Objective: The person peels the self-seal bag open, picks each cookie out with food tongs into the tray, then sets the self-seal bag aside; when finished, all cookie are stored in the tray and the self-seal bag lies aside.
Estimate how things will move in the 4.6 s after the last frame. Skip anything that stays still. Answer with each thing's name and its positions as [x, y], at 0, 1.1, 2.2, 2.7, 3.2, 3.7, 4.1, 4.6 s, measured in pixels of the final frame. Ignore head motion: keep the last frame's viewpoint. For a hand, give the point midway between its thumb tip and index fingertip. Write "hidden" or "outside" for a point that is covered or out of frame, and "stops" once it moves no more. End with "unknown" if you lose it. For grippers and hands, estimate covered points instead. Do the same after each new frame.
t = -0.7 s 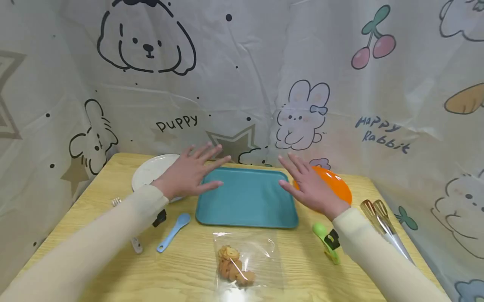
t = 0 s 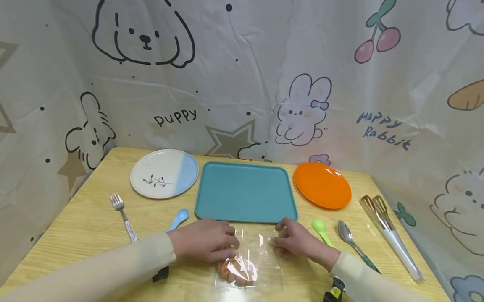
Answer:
clear self-seal bag: [248, 258] [250, 255] [250, 252] [250, 252] [250, 251] [250, 248] [249, 248] [252, 253]
flower-shaped cookie: [244, 279] [246, 276] [246, 269] [246, 268] [247, 268] [247, 263] [247, 264] [251, 265]
plain oval cookie: hidden [235, 267] [235, 261] [235, 261] [235, 260] [236, 259] [236, 255] [239, 259]
round chocolate-chip cookie: hidden [222, 267] [223, 262] [223, 262] [223, 261] [224, 258] [223, 256] [227, 260]
left hand: [236, 248] [241, 228] [238, 223] stops
right hand: [272, 232] [268, 220] [280, 219] [281, 228] [278, 233] [285, 238] [275, 245] [288, 254]

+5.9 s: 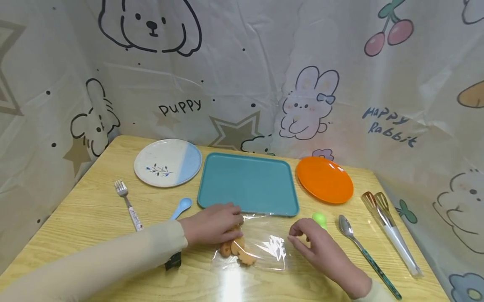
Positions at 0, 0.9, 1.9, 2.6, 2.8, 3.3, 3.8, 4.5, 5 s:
metal food tongs: [391, 230] [391, 230] [391, 230] [391, 230] [391, 230] [393, 225] [394, 222] [328, 240] [296, 244]
left hand: [241, 229] [233, 230] [237, 220] [234, 222] [233, 221] stops
right hand: [288, 235] [272, 238] [272, 237] [279, 234] [288, 232] unknown

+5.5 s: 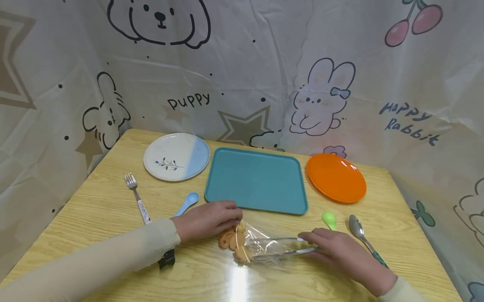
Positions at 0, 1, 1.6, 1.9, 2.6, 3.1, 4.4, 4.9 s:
metal food tongs: [284, 248] [283, 246] [285, 239] [293, 240] [358, 227] [284, 173] [312, 195] [333, 244]
flower-shaped cookie: [244, 254] [244, 246] [246, 235] [252, 237] [314, 209] [253, 163] [231, 164] [231, 164]
right hand: [302, 244] [296, 239] [300, 235] [307, 238] [364, 234] [293, 187] [322, 206] [349, 253]

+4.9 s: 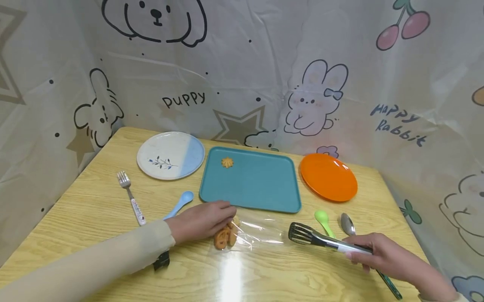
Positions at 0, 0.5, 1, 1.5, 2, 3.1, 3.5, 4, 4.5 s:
metal food tongs: [327, 241] [294, 237] [274, 231] [270, 230] [285, 231] [281, 167] [277, 170] [305, 182] [327, 235]
plain oval cookie: hidden [233, 238] [233, 238] [232, 237] [245, 233] [255, 159] [250, 165] stops
right hand: [341, 249] [307, 244] [286, 233] [281, 230] [298, 234] [293, 175] [287, 175] [315, 194] [340, 242]

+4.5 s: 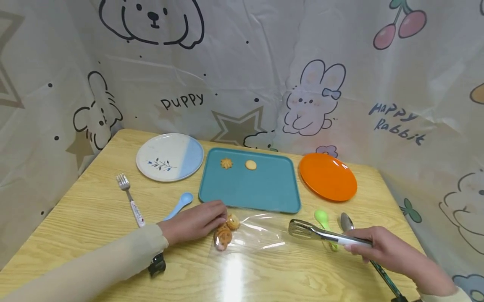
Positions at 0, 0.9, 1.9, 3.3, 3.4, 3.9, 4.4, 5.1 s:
metal food tongs: [327, 235] [279, 237] [279, 240] [305, 187] [303, 186] [319, 191] [330, 228] [279, 235]
pale animal-face cookie: [233, 222] [231, 223] [234, 224] [274, 165] [273, 166] stops
right hand: [340, 242] [290, 242] [291, 249] [306, 195] [304, 194] [320, 201] [339, 232] [292, 240]

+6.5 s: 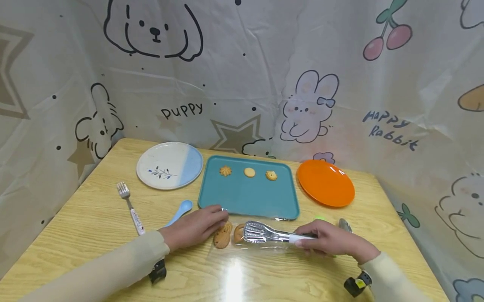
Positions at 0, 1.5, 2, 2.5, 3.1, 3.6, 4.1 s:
metal food tongs: [282, 237] [259, 196] [296, 192] [324, 236] [276, 238] [264, 242] [277, 240]
pretzel-shaped cookie: [240, 233] [225, 193] stops
round chocolate-chip cookie: [221, 240] [222, 240] [223, 240] [225, 239] [226, 240] [223, 242] [236, 238]
right hand: [295, 243] [270, 203] [308, 206] [337, 245] [292, 243] [283, 246] [294, 245]

